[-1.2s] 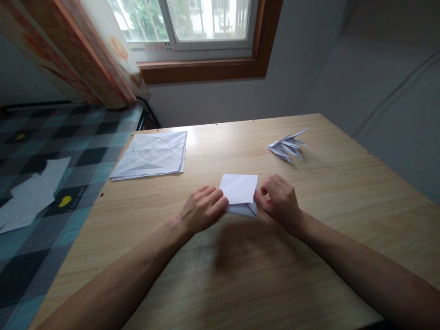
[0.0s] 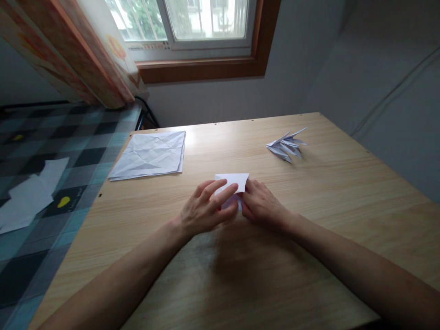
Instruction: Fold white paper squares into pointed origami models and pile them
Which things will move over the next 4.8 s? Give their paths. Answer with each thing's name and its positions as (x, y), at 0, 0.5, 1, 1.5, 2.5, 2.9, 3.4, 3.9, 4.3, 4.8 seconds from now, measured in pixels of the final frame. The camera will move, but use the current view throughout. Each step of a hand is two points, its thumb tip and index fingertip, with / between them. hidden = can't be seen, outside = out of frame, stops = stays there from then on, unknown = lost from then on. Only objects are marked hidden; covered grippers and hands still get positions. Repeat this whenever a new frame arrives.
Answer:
left hand: (230, 206)/(235, 205) (221, 208)/(227, 199) (228, 202)/(228, 198) (225, 193)/(228, 171) (218, 190)/(225, 177) (220, 190)/(220, 186) (236, 213)/(237, 202) (236, 216)/(225, 211) (229, 209)/(232, 208) (229, 210)/(238, 207)
right hand: (241, 202)/(235, 195) (246, 203)/(234, 196) (241, 211)/(233, 203) (242, 210)/(233, 206) (245, 207)/(232, 206) (238, 215)/(230, 200) (242, 203)/(239, 198) (253, 194)/(248, 190) (246, 196)/(237, 190) (243, 191)/(245, 171)

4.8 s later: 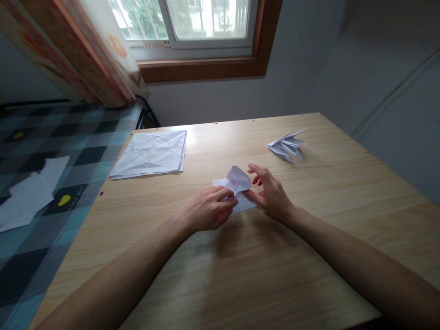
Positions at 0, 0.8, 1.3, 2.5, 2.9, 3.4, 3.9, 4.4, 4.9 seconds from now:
partly folded white origami paper: (237, 188) (236, 189) (241, 210) (237, 208) (240, 206) (238, 195) stops
left hand: (231, 209)/(240, 205) (232, 210)/(239, 203) (231, 198)/(229, 192) (228, 200)/(231, 202) (227, 199)/(230, 201) (225, 202)/(236, 199) (231, 204)/(234, 195) (230, 204)/(231, 197) (230, 204)/(231, 196)
right hand: (245, 189)/(247, 169) (243, 194)/(243, 189) (245, 191)/(246, 194) (238, 223)/(239, 229) (237, 245)/(240, 253) (253, 204)/(250, 208) (236, 213)/(231, 202) (244, 209)/(247, 209) (250, 203)/(257, 205)

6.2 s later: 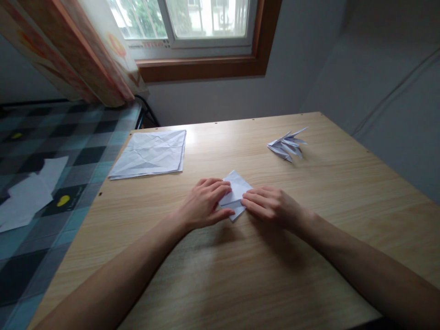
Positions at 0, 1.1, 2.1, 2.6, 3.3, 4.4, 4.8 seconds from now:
left hand: (236, 214)/(232, 196) (236, 219)/(232, 194) (226, 198)/(225, 197) (228, 199)/(230, 183) (230, 203)/(235, 190) (233, 211)/(236, 194) (233, 210)/(235, 194)
right hand: (249, 206)/(244, 210) (249, 202)/(246, 204) (252, 201)/(246, 202) (252, 186)/(250, 173) (250, 191)/(245, 173) (244, 201)/(237, 182) (242, 205)/(233, 185)

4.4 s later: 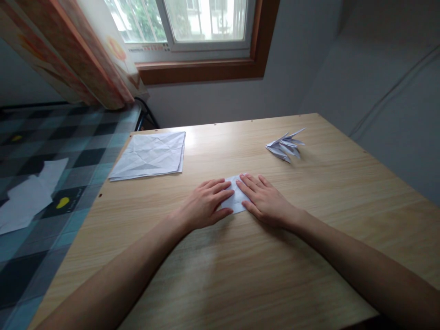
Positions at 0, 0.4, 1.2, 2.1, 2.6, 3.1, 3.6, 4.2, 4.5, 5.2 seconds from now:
left hand: (232, 211)/(234, 194) (232, 210)/(234, 194) (233, 218)/(233, 195) (234, 223)/(227, 204) (226, 197)/(221, 199) (224, 202)/(231, 200) (229, 205)/(229, 193) (231, 210)/(234, 194) (234, 215)/(234, 195) (235, 221)/(234, 194)
right hand: (242, 201)/(236, 183) (241, 205)/(232, 186) (248, 196)/(240, 183) (251, 206)/(254, 213) (247, 197)/(251, 201) (247, 205)/(242, 207) (237, 223)/(231, 223) (251, 202)/(245, 204) (246, 197)/(242, 191) (248, 206)/(244, 211)

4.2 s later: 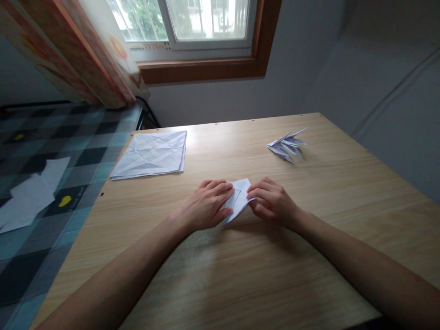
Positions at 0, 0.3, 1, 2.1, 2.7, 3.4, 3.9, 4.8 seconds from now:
partly folded white origami paper: (238, 198) (238, 197) (237, 197) (241, 201) (243, 190) (237, 189) stops
left hand: (232, 210)/(235, 194) (236, 215)/(236, 194) (237, 221)/(236, 194) (233, 217)/(237, 179) (234, 211)/(235, 196) (235, 205)/(223, 201) (235, 202)/(221, 201) (230, 201)/(227, 203)
right hand: (253, 202)/(247, 204) (248, 196)/(244, 191) (250, 206)/(246, 211) (246, 218)/(236, 217) (256, 198)/(251, 199) (251, 205)/(247, 193) (255, 197)/(251, 200) (253, 199)/(256, 206)

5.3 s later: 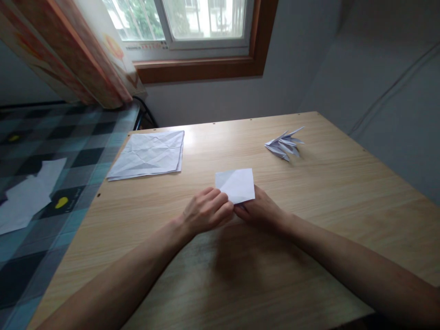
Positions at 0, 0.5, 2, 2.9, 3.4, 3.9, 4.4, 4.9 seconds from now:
left hand: (234, 209)/(226, 212) (234, 211)/(238, 211) (221, 192)/(223, 168) (234, 210)/(235, 200) (233, 210)/(234, 204) (234, 211)/(235, 210) (235, 214)/(239, 200) (234, 214)/(244, 202)
right hand: (233, 204)/(227, 198) (232, 205)/(225, 193) (240, 209)/(231, 213) (248, 203)/(230, 192) (247, 198)/(242, 196) (239, 209)/(235, 209) (247, 192)/(252, 165) (251, 194)/(241, 175)

